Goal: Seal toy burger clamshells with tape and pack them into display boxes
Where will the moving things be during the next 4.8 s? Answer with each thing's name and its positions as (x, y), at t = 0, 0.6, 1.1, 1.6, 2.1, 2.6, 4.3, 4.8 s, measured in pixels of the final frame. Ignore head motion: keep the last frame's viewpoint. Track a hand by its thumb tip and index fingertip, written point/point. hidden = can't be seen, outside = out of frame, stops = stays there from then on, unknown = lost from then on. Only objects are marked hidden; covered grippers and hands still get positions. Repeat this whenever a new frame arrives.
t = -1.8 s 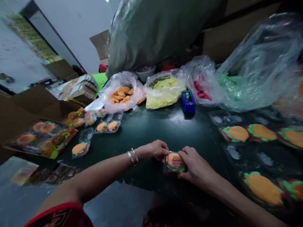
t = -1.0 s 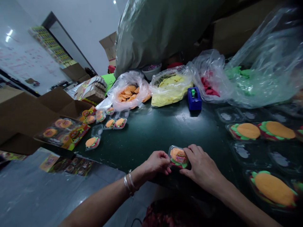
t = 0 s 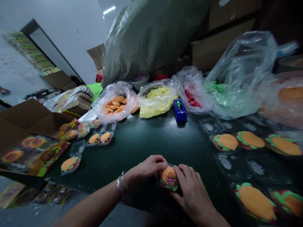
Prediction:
toy burger in clear clamshell: (169, 178) (175, 209) outside (161, 203) outside outside (185, 193) (157, 164)
left hand: (168, 165)/(167, 166) (166, 193)/(167, 199) outside (149, 188)/(148, 188) outside outside (172, 179)/(174, 181) (151, 160)/(158, 152)
right hand: (178, 187)/(171, 168) (181, 195)/(189, 200) outside (177, 203)/(182, 220) outside outside (201, 200)/(200, 212) (167, 158)/(175, 169)

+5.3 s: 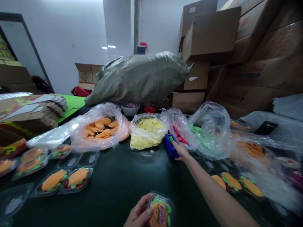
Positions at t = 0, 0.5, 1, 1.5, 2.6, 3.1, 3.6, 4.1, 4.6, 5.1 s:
toy burger in clear clamshell: (160, 212) (152, 203) (152, 203) (163, 214) outside hidden outside outside outside outside
left hand: (152, 205)/(155, 194) (144, 194)/(147, 188) (145, 194)/(147, 188) (158, 212)/(151, 194) outside unknown
right hand: (173, 141)/(173, 142) (175, 144)/(175, 144) (176, 149)/(177, 149) (179, 205)/(177, 194) outside outside outside outside outside outside

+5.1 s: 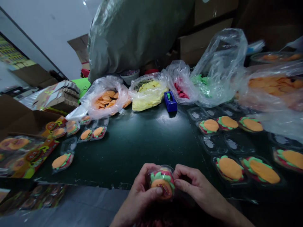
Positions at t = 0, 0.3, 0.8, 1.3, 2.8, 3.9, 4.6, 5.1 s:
toy burger in clear clamshell: (162, 183) (167, 158) (173, 160) (175, 156) (175, 178) (179, 222) (155, 190) (156, 189)
left hand: (163, 189)/(159, 171) (166, 156)/(161, 147) (173, 160)/(166, 148) (176, 171)/(170, 175) (164, 169)/(165, 172) (169, 198)/(168, 200) (142, 178)/(144, 179) (144, 173)/(145, 175)
right hand: (172, 180)/(178, 189) (177, 154)/(182, 166) (187, 160)/(190, 171) (192, 163)/(189, 170) unknown

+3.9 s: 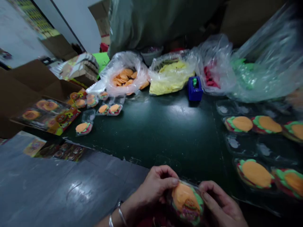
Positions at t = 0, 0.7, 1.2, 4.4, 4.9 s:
toy burger in clear clamshell: (187, 202) (165, 170) (165, 170) (8, 119) (53, 113)
left hand: (180, 180)/(176, 181) (155, 156)/(157, 158) (159, 152)/(158, 154) (10, 118)/(12, 117) (50, 109)/(49, 109)

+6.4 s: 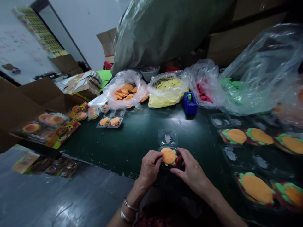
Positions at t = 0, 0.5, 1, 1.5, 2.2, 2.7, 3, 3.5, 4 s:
left hand: (163, 158)/(167, 157) (163, 157)/(168, 149) (162, 148)/(167, 140) (165, 133)/(168, 129) (168, 159)/(174, 152) (171, 163)/(173, 146) (169, 165)/(173, 145) (169, 145)/(169, 147) (170, 149)/(171, 152)
right hand: (175, 167)/(176, 149) (177, 166)/(176, 151) (177, 167)/(176, 149) (173, 164)/(175, 146) (177, 164)/(175, 145) (180, 165)/(173, 150) (177, 164)/(171, 148) (179, 164)/(173, 148) (180, 163)/(175, 152)

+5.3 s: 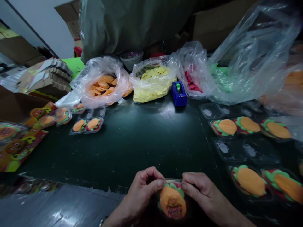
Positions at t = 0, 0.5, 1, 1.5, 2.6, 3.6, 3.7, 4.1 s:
toy burger in clear clamshell: (172, 201) (175, 223) outside outside outside outside outside outside
left hand: (166, 184)/(163, 187) (165, 204)/(164, 211) outside outside outside (184, 211)/(187, 209) (186, 218)/(189, 216) outside
right hand: (180, 183)/(195, 199) (184, 205)/(189, 217) outside (181, 223)/outside outside (200, 217)/outside (201, 222)/outside outside

